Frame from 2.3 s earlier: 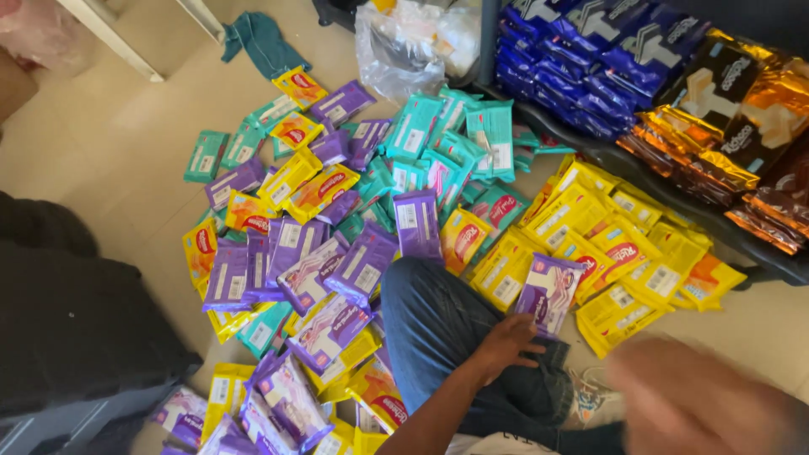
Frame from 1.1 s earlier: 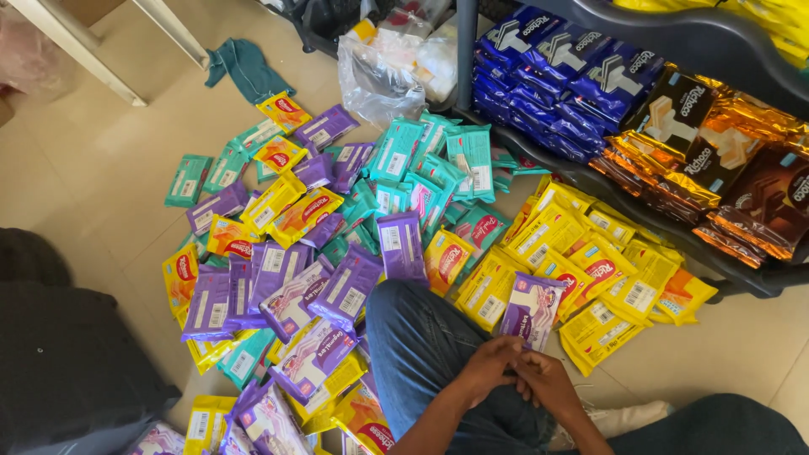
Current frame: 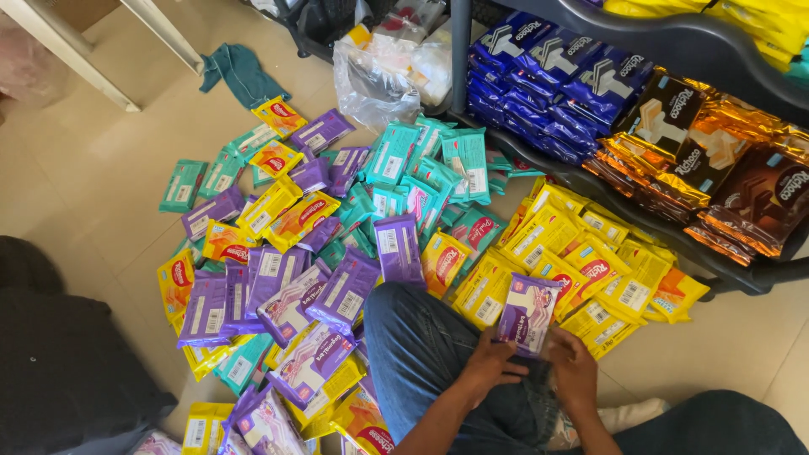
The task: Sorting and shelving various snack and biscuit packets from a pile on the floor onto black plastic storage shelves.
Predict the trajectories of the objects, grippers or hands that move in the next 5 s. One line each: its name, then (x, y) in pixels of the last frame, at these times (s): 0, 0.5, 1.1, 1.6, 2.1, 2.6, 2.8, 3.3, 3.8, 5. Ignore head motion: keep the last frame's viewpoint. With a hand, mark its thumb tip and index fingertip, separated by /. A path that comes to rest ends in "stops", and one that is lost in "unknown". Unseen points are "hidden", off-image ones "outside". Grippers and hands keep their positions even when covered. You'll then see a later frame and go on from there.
purple wafer packet: (527, 313) (524, 318) (549, 301) (527, 226) (541, 74) outside outside outside outside outside
left hand: (513, 343)/(508, 332) (517, 345)/(520, 342) (523, 342)/(512, 336) (495, 264)/(497, 257) (489, 149)/(490, 137) outside outside outside outside (526, 36)/(534, 34)
right hand: (547, 345)/(548, 331) (529, 352)/(533, 344) (565, 329)/(571, 313) (540, 263)/(550, 240) (546, 151)/(556, 115) outside outside outside outside (577, 10)/outside

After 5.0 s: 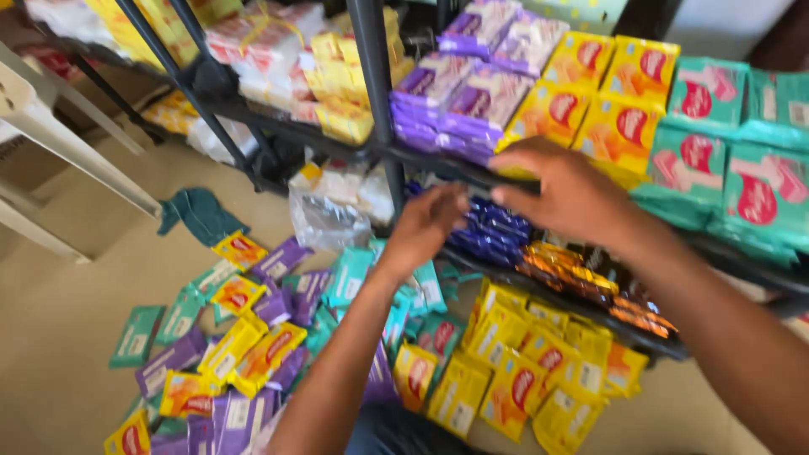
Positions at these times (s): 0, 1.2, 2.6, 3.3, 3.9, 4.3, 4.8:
purple wafer packet: (382, 375) (382, 375) outside (464, 417) (466, 422) (469, 420) (468, 429)
left hand: (460, 202)/(466, 194) (415, 449)/outside outside outside/(444, 420) outside/(439, 421) outside/(443, 425) outside/(446, 431)
right hand: (498, 196)/(495, 166) (403, 410)/(401, 393) (480, 429)/(474, 416) outside/(487, 425) outside/(493, 424) outside/(498, 425) outside/(495, 434)

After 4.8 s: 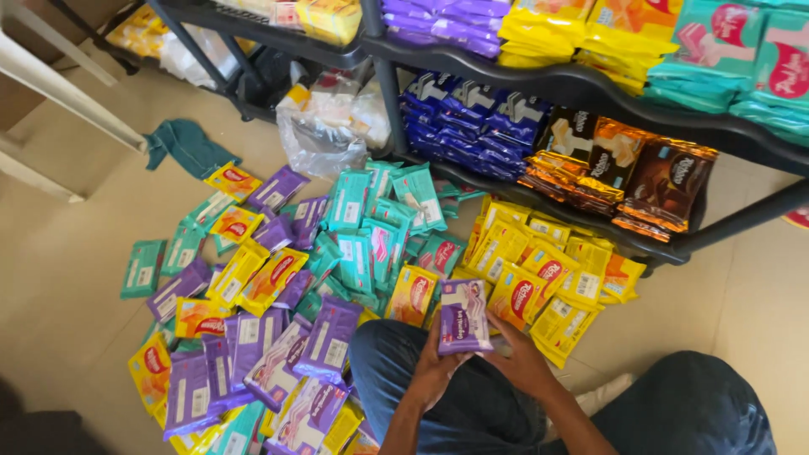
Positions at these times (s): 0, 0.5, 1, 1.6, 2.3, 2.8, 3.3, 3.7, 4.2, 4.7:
purple wafer packet: (464, 316) (460, 241) (479, 47) outside outside outside hidden hidden hidden hidden
purple wafer packet: (329, 339) (329, 339) (329, 339) (329, 339) (329, 339) (329, 339) (329, 339) (329, 339) (332, 333) (336, 318)
left hand: (466, 358)/(444, 311) (458, 282)/(434, 239) (469, 100)/(443, 40) outside outside outside (444, 62)/(450, 64) (379, 287)/(383, 281) (341, 362)/(312, 368) (331, 340)/(328, 351)
right hand: (483, 353)/(488, 310) (475, 288)/(486, 241) (497, 113)/(511, 44) outside outside outside (474, 53)/(475, 29) (456, 252)/(455, 236) (445, 354)/(447, 342) (444, 344)/(445, 332)

